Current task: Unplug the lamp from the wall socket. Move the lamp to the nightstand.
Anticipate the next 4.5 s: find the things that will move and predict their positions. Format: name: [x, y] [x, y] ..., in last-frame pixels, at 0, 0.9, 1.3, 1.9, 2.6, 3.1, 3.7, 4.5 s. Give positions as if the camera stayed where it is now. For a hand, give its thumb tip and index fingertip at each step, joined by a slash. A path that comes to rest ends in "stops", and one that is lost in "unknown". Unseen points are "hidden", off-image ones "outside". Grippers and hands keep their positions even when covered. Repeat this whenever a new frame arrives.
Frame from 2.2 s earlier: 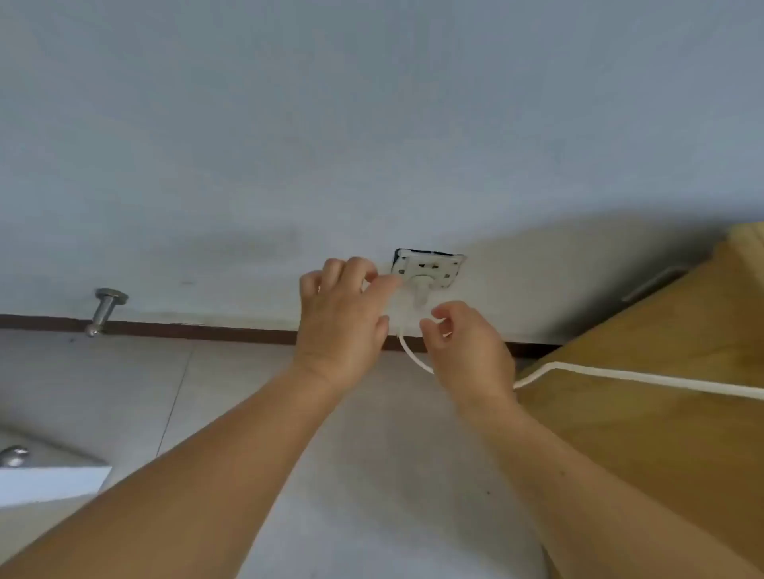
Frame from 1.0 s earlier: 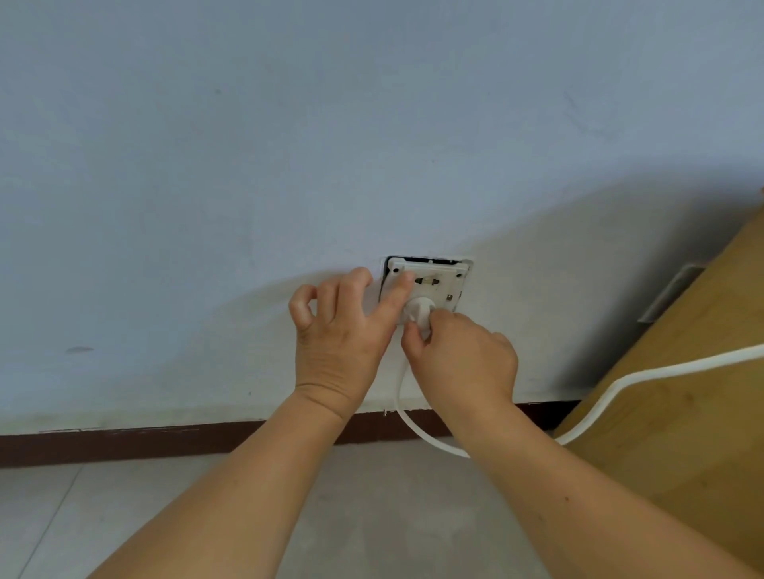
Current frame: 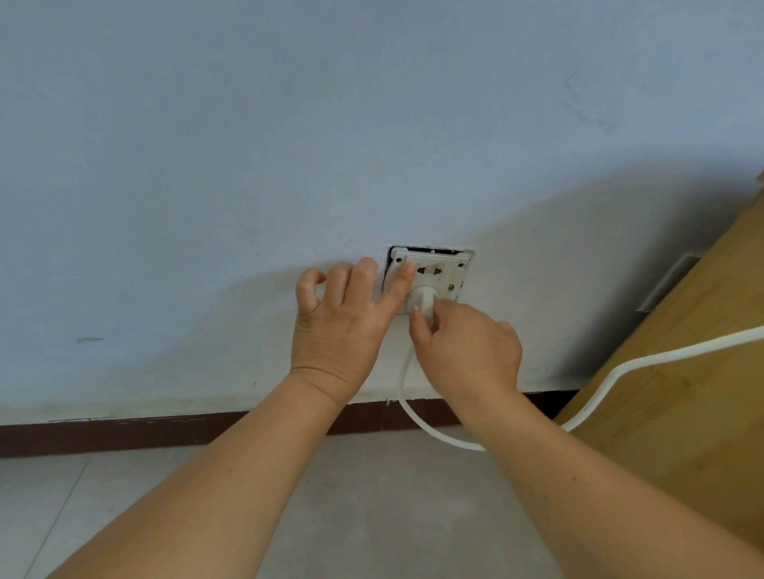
white lamp plug with cord: [424, 301] [439, 332] [494, 324] [686, 194] hidden hidden hidden hidden
left hand: [344, 296]/[394, 257] [342, 311]/[394, 258] [423, 349]/[445, 329] [630, 227]/[609, 263] unknown
right hand: [418, 299]/[430, 329] [434, 336]/[447, 372] [481, 339]/[492, 374] [666, 213]/[691, 271] unknown

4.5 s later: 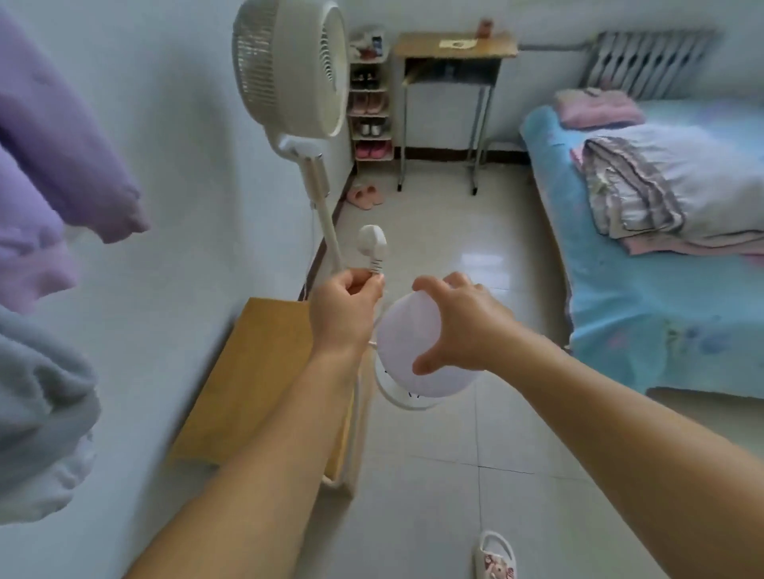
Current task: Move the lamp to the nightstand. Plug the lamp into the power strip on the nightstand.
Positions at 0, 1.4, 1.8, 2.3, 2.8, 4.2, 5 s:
white table lamp with pleated shade: [420, 349] outside outside outside outside outside outside
white lamp plug with cord: [372, 241] outside hidden hidden outside outside outside
left hand: [378, 271]/[382, 277] outside outside unknown
right hand: [411, 368]/[411, 283] outside unknown

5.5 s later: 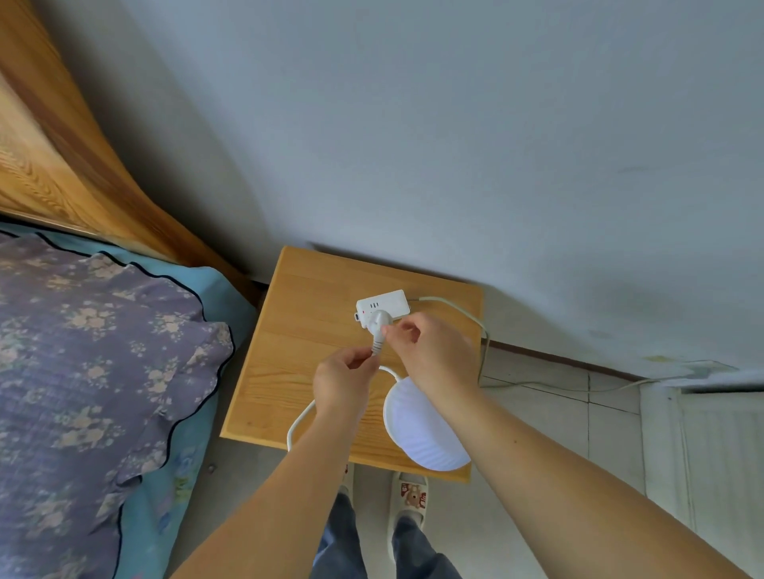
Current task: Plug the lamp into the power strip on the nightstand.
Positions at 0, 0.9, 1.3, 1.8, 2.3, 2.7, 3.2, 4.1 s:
white lamp plug with cord: [378, 322] [382, 302] [380, 307] stops
left hand: [375, 352]/[378, 349] [382, 328]/[391, 329] [361, 321]/[354, 299] [368, 319]/[361, 292] [364, 317]/[363, 295] stops
right hand: [388, 319]/[396, 325] [378, 308]/[380, 306] [373, 301]/[380, 314] [376, 312]/[382, 312] [371, 308]/[380, 308] [374, 308]/[384, 303] stops

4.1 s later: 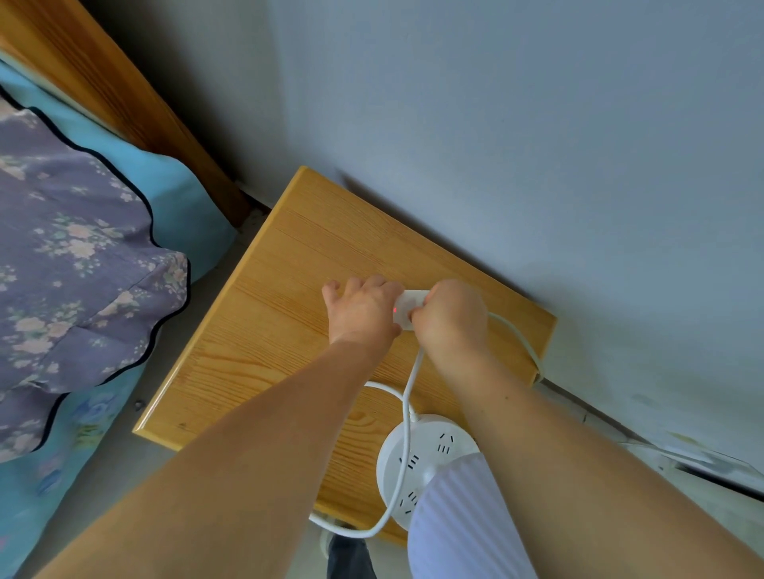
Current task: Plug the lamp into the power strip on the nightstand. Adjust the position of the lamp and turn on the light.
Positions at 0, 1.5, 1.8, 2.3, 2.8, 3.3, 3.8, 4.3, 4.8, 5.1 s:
white table lamp with pleated shade: [451, 506] [451, 506] [451, 506] [451, 506] [451, 506] [451, 506] [451, 506] [468, 501] [458, 493] [455, 498]
left hand: [399, 321]/[400, 288] [402, 314]/[401, 287] [368, 326]/[394, 267] [402, 347]/[425, 295] [425, 471]/[436, 426] outside [464, 550]/[412, 521] [484, 530]/[402, 511] [493, 538]/[392, 512] [495, 541]/[395, 512]
right hand: [413, 307]/[427, 302] [413, 309]/[423, 304] [400, 316]/[422, 315] [448, 347]/[454, 339] [557, 471]/[543, 423] [576, 576]/[551, 539] [489, 521]/[486, 498] [490, 467]/[469, 451] [481, 452]/[458, 430] [481, 449]/[459, 426]

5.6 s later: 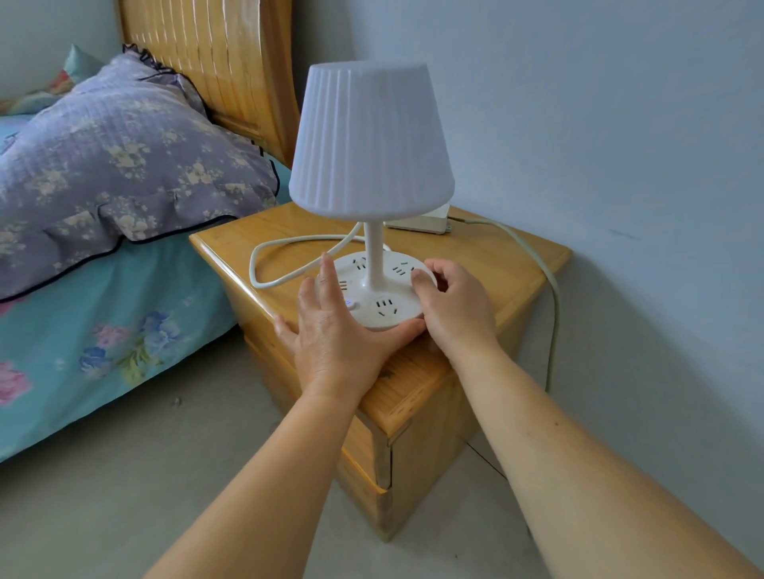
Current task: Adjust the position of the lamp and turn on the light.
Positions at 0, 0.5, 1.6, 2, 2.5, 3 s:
right hand: [417, 265]/[423, 256] [417, 267]/[420, 256] [419, 266]/[426, 255] [419, 268]/[423, 255] [428, 258]/[418, 263] [435, 255]/[419, 277]

